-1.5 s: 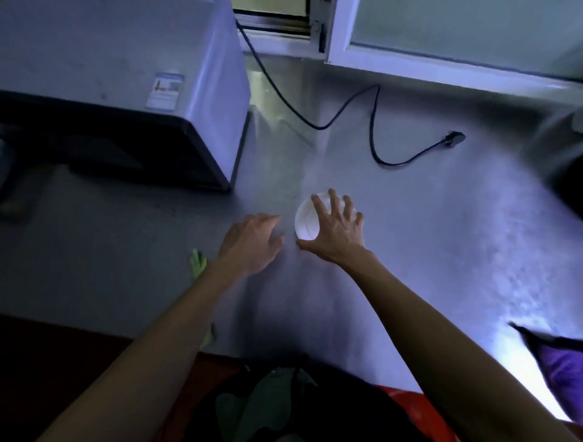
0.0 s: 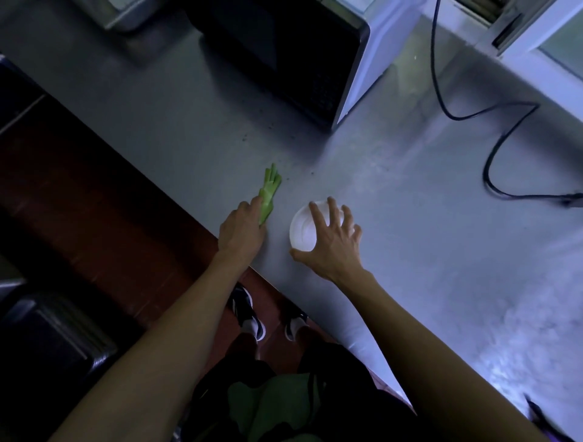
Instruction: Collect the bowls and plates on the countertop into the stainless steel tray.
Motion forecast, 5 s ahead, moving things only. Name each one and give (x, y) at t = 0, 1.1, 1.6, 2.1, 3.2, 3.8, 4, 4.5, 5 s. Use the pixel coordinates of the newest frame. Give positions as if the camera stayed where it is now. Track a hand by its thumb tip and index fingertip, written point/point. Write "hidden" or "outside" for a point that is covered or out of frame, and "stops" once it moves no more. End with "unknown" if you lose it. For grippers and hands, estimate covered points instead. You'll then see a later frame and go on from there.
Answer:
small white plate: (319, 230) (150, 204) (83, 160) (60, 76) outside outside outside outside outside
green onion stalk: (261, 208) (71, 224) (6, 183) outside outside outside outside outside outside
left hand: (261, 225)/(258, 203) (74, 239)/(66, 209) (6, 199)/outside outside outside outside outside outside outside
right hand: (291, 254)/(314, 204) (132, 241)/(133, 178) (65, 198)/(65, 133) (40, 110)/(48, 51) outside outside outside outside outside

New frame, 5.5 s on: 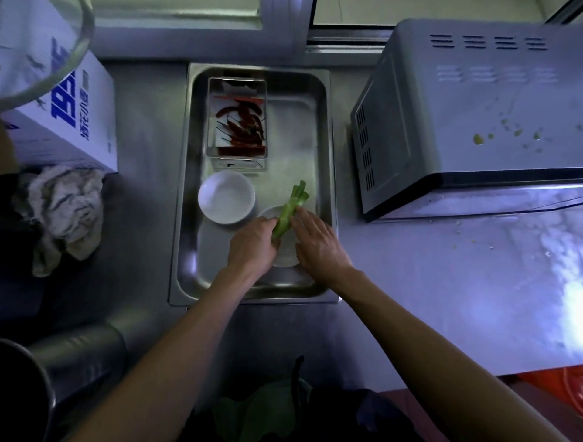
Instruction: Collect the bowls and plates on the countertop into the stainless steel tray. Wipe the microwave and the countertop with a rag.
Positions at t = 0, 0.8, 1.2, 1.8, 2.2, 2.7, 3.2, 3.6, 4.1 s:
left hand: (278, 237)/(281, 225) (269, 268)/(267, 252) (286, 311)/(288, 280) (440, 379)/(446, 341) outside outside outside outside outside
right hand: (302, 243)/(294, 214) (304, 263)/(297, 235) (337, 323)/(344, 290) (487, 424)/(507, 395) outside outside outside outside outside

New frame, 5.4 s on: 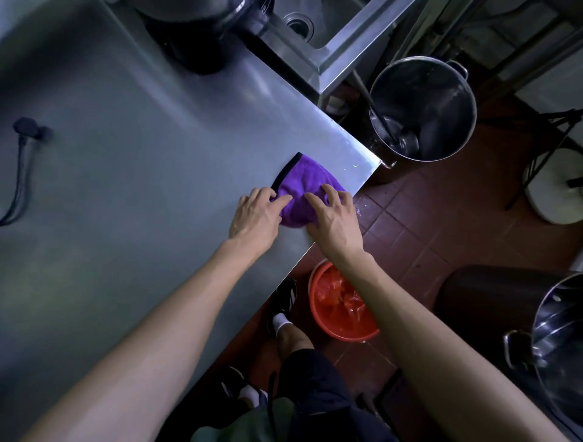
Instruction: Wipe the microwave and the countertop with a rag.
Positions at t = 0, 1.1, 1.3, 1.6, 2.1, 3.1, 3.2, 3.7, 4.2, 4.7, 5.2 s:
purple rag with black trim: (305, 189) outside outside outside outside outside outside outside outside outside outside
left hand: (277, 214)/(288, 192) outside outside outside outside outside outside outside outside outside outside
right hand: (315, 225)/(310, 196) outside outside outside outside outside outside outside outside outside outside

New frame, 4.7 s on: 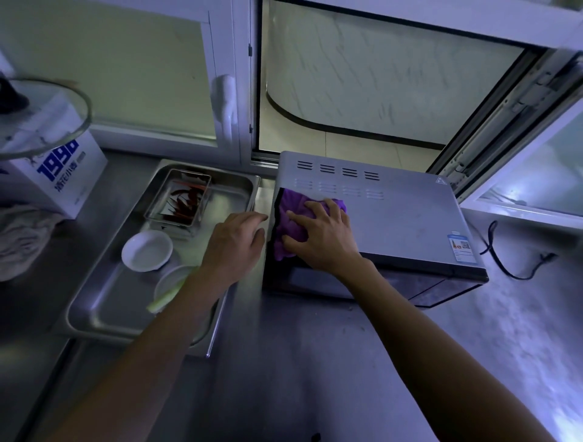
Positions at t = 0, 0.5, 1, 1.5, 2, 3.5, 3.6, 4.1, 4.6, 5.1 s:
purple rag with black trim: (305, 221) (391, 241) (454, 244) (449, 210) (434, 187) (301, 187) (305, 198) (387, 231) (436, 221) (418, 186)
left hand: (258, 230)/(263, 217) (337, 237)/(338, 225) (402, 241)/(400, 230) (406, 204)/(400, 193) (384, 193)/(383, 185) (256, 199)/(261, 187) (263, 202)/(267, 189) (339, 220)/(342, 207) (373, 213)/(377, 203) (371, 190)/(373, 185)
right hand: (284, 238)/(290, 210) (371, 253)/(376, 229) (434, 253)/(436, 233) (433, 215)/(436, 199) (418, 189)/(422, 175) (280, 199)/(285, 177) (284, 212)/(288, 188) (368, 244)/(369, 217) (419, 226)/(418, 206) (402, 190)/(403, 174)

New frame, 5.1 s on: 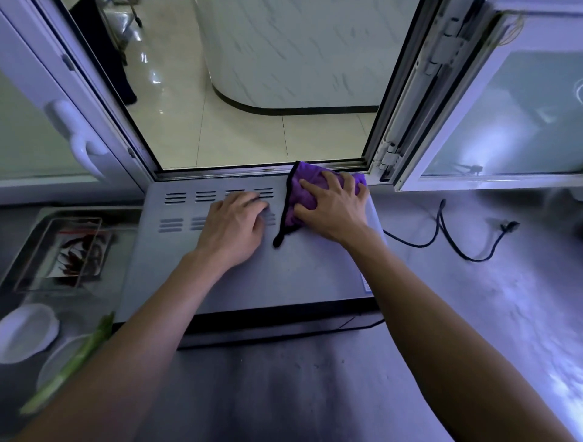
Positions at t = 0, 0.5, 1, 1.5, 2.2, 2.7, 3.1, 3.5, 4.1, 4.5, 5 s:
purple rag with black trim: (321, 194) (291, 218) (302, 288) (373, 307) (382, 306) (297, 320) (220, 329) (163, 345) (252, 348) (360, 326) (370, 322)
left hand: (256, 215)/(263, 206) (233, 245)/(240, 233) (227, 294)/(237, 278) (261, 315)/(271, 298) (291, 312)/(302, 294) (200, 316)/(215, 297) (117, 311)/(140, 296) (115, 327)/(136, 301) (219, 335)/(237, 304) (340, 328)/(350, 300) (349, 323)/(367, 295)
right hand: (299, 205)/(304, 181) (266, 235)/(276, 205) (274, 306)/(288, 268) (337, 313)/(366, 293) (366, 305)/(409, 299) (277, 313)/(328, 312) (199, 321)/(254, 323) (135, 338)/(194, 331) (244, 330)/(282, 348) (362, 319)/(382, 327) (380, 319)/(387, 323)

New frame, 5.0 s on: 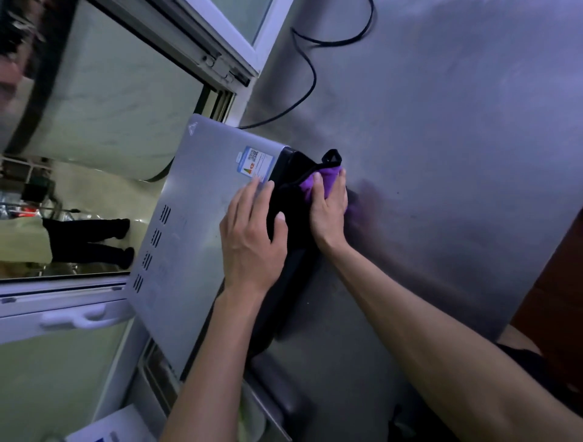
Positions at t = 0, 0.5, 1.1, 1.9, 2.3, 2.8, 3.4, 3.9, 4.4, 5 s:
purple rag with black trim: (322, 185) (280, 283) (253, 347) (312, 218) (325, 204) (353, 227) (391, 227) (381, 210) (370, 204) (344, 234)
left hand: (277, 214)/(265, 183) (234, 315)/(222, 284) (212, 368)/(198, 340) (270, 240)/(255, 211) (282, 246)/(269, 219) (319, 297)/(307, 275) (382, 282)/(369, 259) (391, 257)/(370, 224) (381, 244)/(361, 212) (361, 279)/(338, 249)
right hand: (317, 177)/(339, 168) (267, 282)/(292, 261) (234, 352)/(260, 325) (301, 217)/(325, 201) (321, 201)/(321, 190) (355, 220)/(348, 221) (413, 240)/(395, 215) (399, 228)/(381, 207) (401, 225)/(381, 202) (367, 245)/(339, 231)

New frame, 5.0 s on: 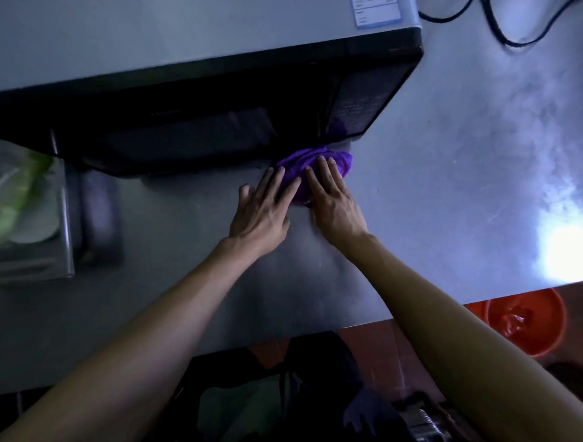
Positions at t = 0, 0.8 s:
purple rag with black trim: (312, 171) (179, 191)
left hand: (282, 216)/(294, 176) (160, 240)/(159, 200)
right hand: (316, 199)/(312, 165) (190, 214)/(175, 181)

